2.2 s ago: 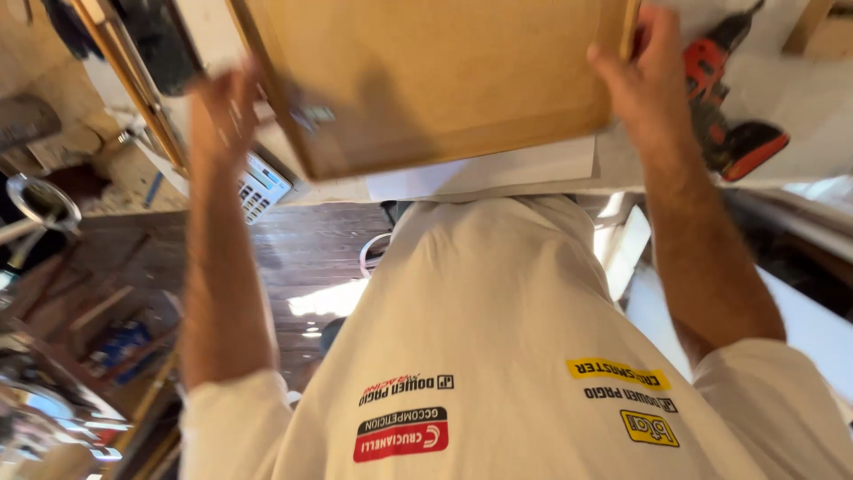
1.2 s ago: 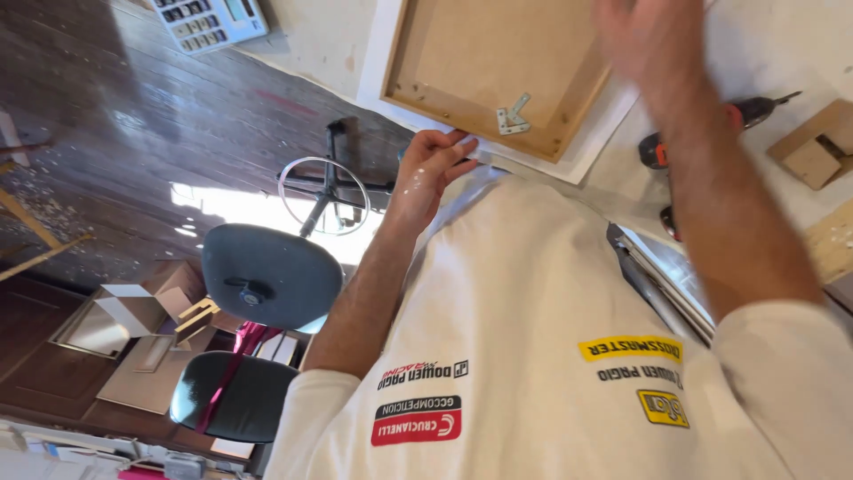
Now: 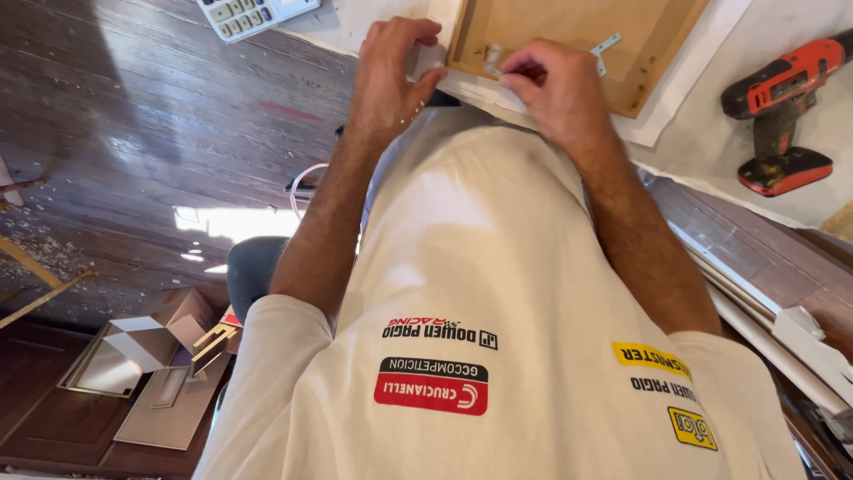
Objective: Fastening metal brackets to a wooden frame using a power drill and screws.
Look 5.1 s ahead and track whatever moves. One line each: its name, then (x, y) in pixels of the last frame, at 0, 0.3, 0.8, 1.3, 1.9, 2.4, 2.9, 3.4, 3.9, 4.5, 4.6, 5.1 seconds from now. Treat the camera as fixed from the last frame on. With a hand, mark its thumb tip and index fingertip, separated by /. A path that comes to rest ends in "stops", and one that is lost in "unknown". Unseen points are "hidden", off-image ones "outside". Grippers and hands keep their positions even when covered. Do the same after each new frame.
metal L-shaped bracket: (493, 59) (451, 54) (448, 55) (442, 34) (442, 47) (447, 49) (447, 50) (447, 52) (450, 50) (459, 57) (460, 58) (468, 64)
orange and black cordless drill: (782, 93) (782, 93) (782, 93) (782, 93) (782, 93) (782, 93) (782, 93) (782, 93) (782, 93) (776, 89) (771, 88) (839, 124)
left hand: (444, 69)/(437, 27) (447, 75)/(451, 27) (445, 73)/(447, 27) (456, 57)/(448, 42) (447, 68)/(442, 22) (444, 65)/(450, 33) (446, 65)/(452, 33) (449, 66)/(450, 32) (457, 75)/(453, 27) (499, 32)/(498, 35) (501, 32)/(504, 34) (560, 69)/(569, 67)
right hand: (501, 77)/(506, 65) (465, 67)/(469, 60) (465, 69)/(469, 57) (453, 64)/(471, 33) (467, 71)/(469, 55) (469, 68)/(473, 61) (471, 69)/(473, 62) (488, 47)/(484, 31) (524, 34)/(524, 23) (752, 121)/(804, 100) (733, 138)/(822, 103) (777, 139)/(813, 98)

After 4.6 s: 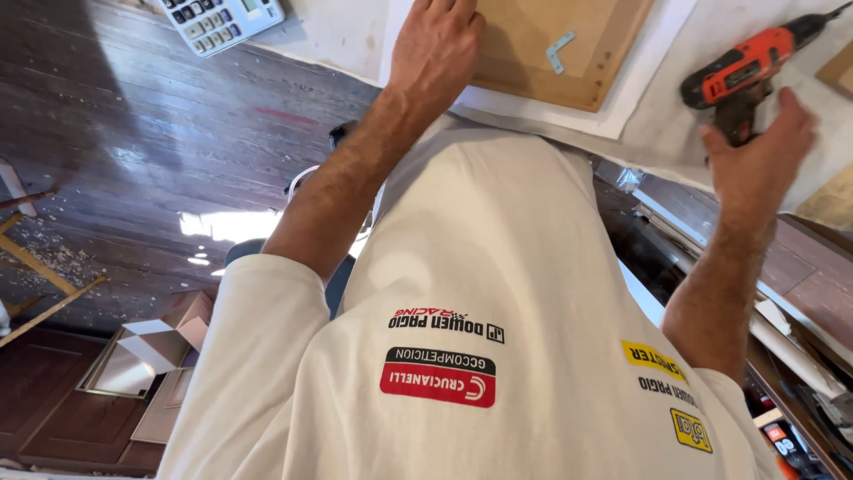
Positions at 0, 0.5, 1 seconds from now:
orange and black cordless drill: (741, 77) (824, 113) (680, 121)
small screw: hidden (505, 70) (543, 76)
left hand: (465, 36)/(468, 38) (517, 70)/(522, 68) (547, 75)/(547, 52)
right hand: (699, 129)/(781, 91) (737, 128)/(767, 86) (637, 141)/(645, 145)

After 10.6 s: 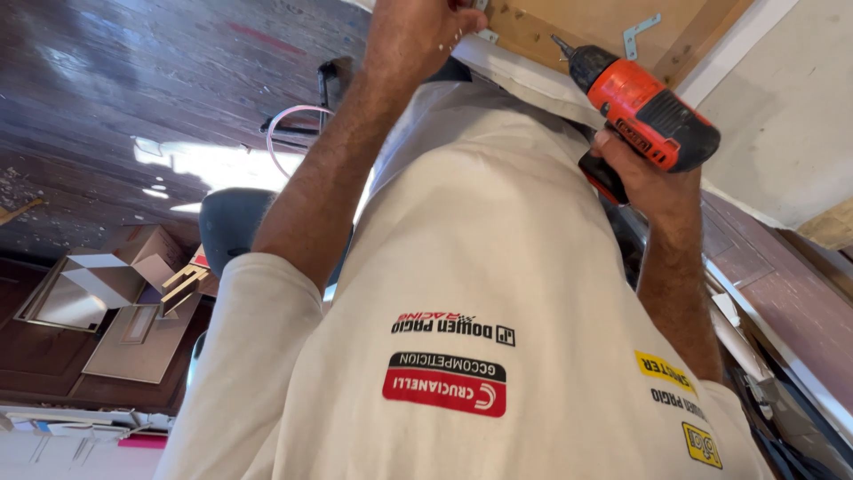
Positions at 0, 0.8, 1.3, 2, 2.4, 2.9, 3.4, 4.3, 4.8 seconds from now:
orange and black cordless drill: (640, 113) (631, 114) (630, 118) (720, 71) (787, 79) (773, 87) stops
left hand: (484, 26)/(471, 1) (482, 21)/(470, 15) (479, 21)/(470, 9) (481, 19)/(470, 7) (481, 19)/(464, 18) (475, 13)/(460, 18) (466, 15)/(446, 30) (461, 16)/(464, 28) (479, 21)/(467, 15)
right hand: (600, 131)/(609, 131) (596, 131)/(607, 133) (595, 134)/(605, 132) (695, 97)/(752, 56) (754, 110)/(820, 70) (491, 51)/(513, 30) (478, 30)/(489, 27) (483, 48)/(501, 27) (776, 122)/outside

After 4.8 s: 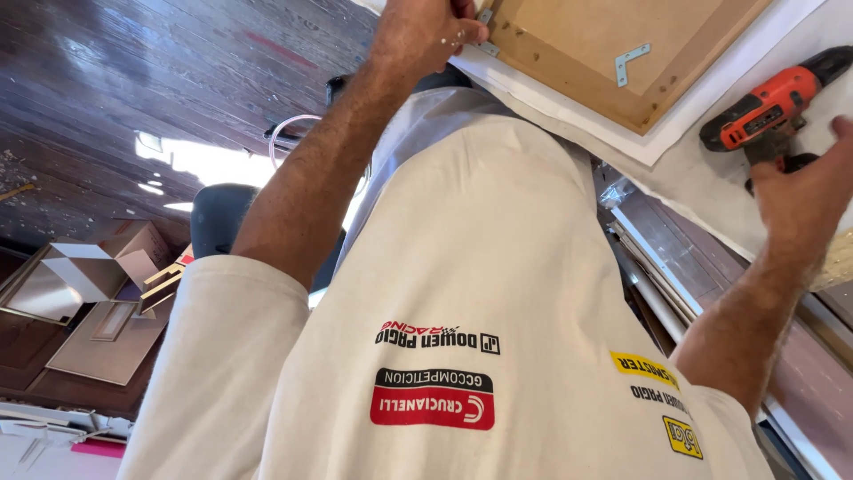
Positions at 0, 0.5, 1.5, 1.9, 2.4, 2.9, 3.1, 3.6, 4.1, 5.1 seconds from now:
metal L-shaped bracket: (485, 43) (496, 39) outside outside outside outside outside outside stops
orange and black cordless drill: (762, 117) (809, 131) (528, 91) (527, 90) (524, 88) (524, 85) (522, 83) (525, 72) (524, 66) (516, 62)
left hand: (486, 33)/(476, 26) (484, 29)/(477, 21) (498, 20)/(475, 4) (496, 19)/(474, 2) (494, 16)/outside (493, 15)/outside (493, 14)/outside (491, 16)/outside stops
right hand: (761, 154)/(839, 120) (747, 157)/(836, 122) (520, 135)/(533, 107) (517, 134)/(530, 98) (518, 128)/(531, 102) (516, 122)/(532, 100) (515, 112)/(531, 103) (520, 98)/(534, 99) (525, 95)/(540, 98) (518, 90)/(535, 90)

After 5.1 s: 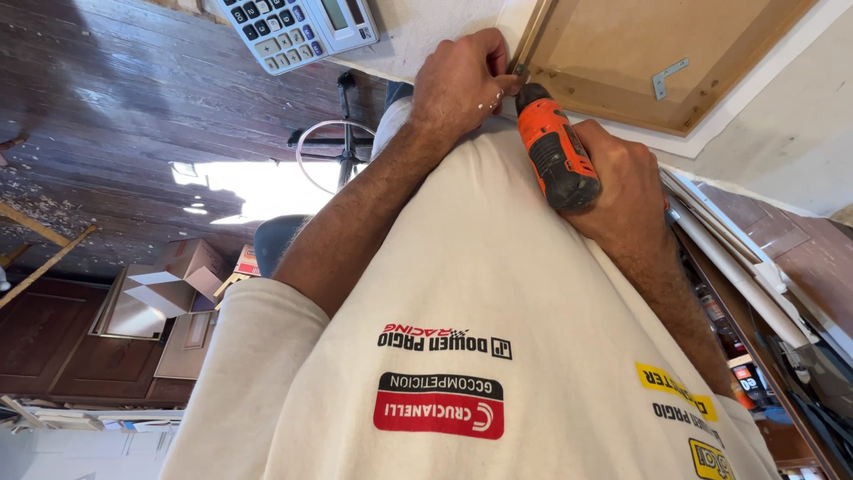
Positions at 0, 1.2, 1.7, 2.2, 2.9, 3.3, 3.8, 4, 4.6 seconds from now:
metal L-shaped bracket: (520, 75) hidden hidden (521, 109) (521, 109) (521, 109) (521, 109) (521, 109) (543, 119)
orange and black cordless drill: (553, 147) (729, 194) (725, 188) (730, 198) (728, 202) (686, 198) (677, 148) (646, 157) (644, 173)
small screw: hidden hidden hidden (653, 137) (648, 142) (595, 165) (575, 119) (555, 121) (564, 117)
left hand: (517, 82)/(496, 78) (542, 66)/(554, 45) (554, 74)/(555, 65) (640, 128)/(648, 129) (639, 125)/(651, 135) (590, 155)/(595, 157) (536, 121)/(503, 105) (542, 108)/(493, 98) (564, 111)/(549, 127)
right hand: (557, 167)/(572, 160) (707, 218)/(707, 196) (710, 214)/(711, 198) (701, 214)/(711, 218) (695, 218)/(705, 220) (673, 222)/(677, 214) (668, 177)/(660, 173) (633, 189)/(654, 163) (636, 200)/(640, 169)

